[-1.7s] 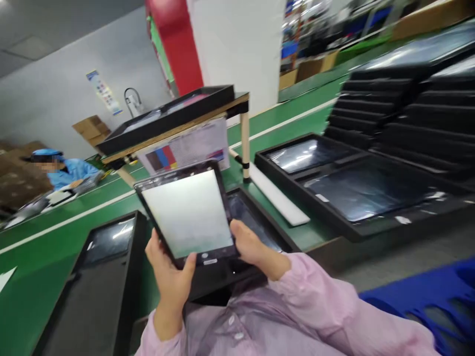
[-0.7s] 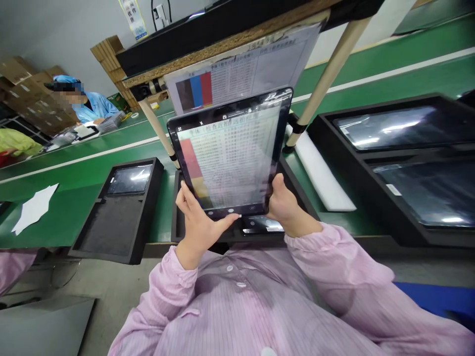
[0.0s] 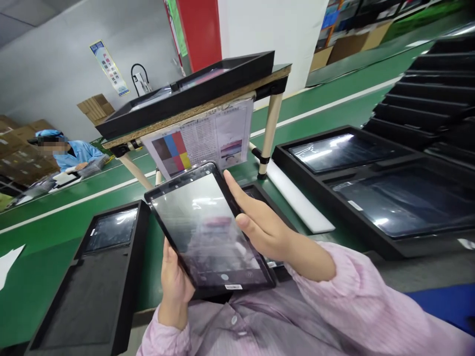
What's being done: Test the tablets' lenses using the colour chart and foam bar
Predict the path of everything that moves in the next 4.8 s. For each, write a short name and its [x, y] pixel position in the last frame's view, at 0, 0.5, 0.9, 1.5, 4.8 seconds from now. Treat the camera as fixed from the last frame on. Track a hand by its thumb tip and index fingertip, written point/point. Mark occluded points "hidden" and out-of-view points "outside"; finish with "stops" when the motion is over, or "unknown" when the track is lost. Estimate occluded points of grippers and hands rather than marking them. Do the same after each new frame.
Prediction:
black tablet: [208, 232] [193, 247] [195, 243] [195, 243] hidden
black foam tray: [93, 277] [93, 277] [93, 277] [93, 277] [113, 267]
left hand: [170, 244]/[170, 228] [166, 244]/[166, 240] [171, 251]/[174, 237] [190, 255]/[199, 245] outside/[47, 343]
right hand: [234, 218]/[229, 172] [264, 206]/[249, 196] [247, 232]/[241, 229] [271, 226]/[263, 227] [179, 293]/[177, 261]

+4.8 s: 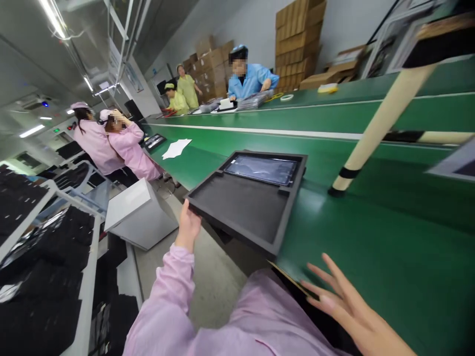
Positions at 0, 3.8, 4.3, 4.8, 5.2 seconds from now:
black tablet: hidden [451, 287] [451, 287] outside outside
left hand: [192, 200]/[202, 199] [329, 277]/[323, 252] [321, 255]/[308, 229] outside/[384, 220] outside/[406, 228]
right hand: [323, 290]/[324, 257] outside unknown

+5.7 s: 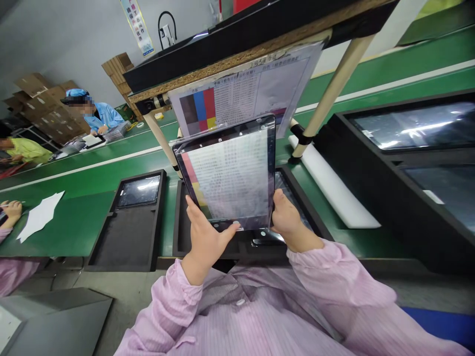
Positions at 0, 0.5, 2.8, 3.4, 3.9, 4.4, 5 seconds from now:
black tablet: [229, 176] [230, 177] [187, 221] stops
black tablet: [291, 198] [291, 198] hidden hidden [250, 176] [235, 172] [236, 171]
left hand: [234, 221]/[184, 196] [237, 222]/[187, 196] [184, 233]/[172, 220] [184, 231]/[177, 219] [231, 224]/[195, 190] [236, 221]/[187, 196] [235, 222]/[184, 200]

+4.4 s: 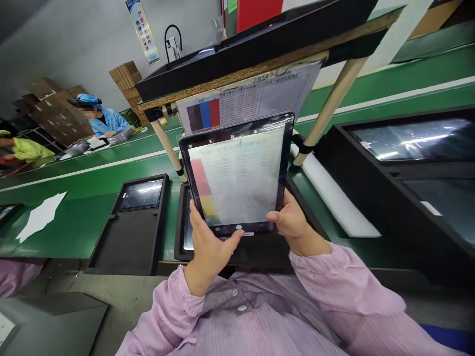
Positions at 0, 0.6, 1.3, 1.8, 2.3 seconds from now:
black tablet: [237, 178] [238, 178] [230, 188] [238, 206] [269, 219]
left hand: [239, 227]/[191, 200] [238, 228]/[189, 204] [201, 228]/[191, 205] [196, 209]/[196, 196] [241, 207]/[239, 202]
right hand: [265, 212]/[257, 186] [264, 218]/[257, 189] [270, 226]/[253, 188] [277, 202]/[302, 142] [299, 180]/[288, 172]

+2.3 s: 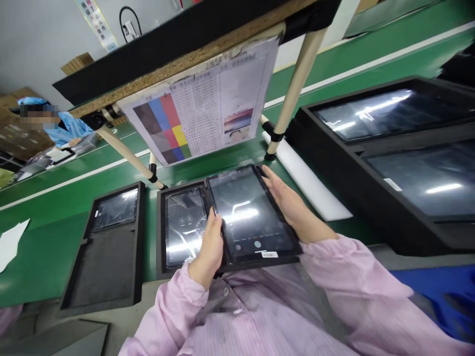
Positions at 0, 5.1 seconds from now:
black foam tray: [105, 245] [201, 217]
left hand: [217, 212]/[217, 204] [162, 246]/[159, 230]

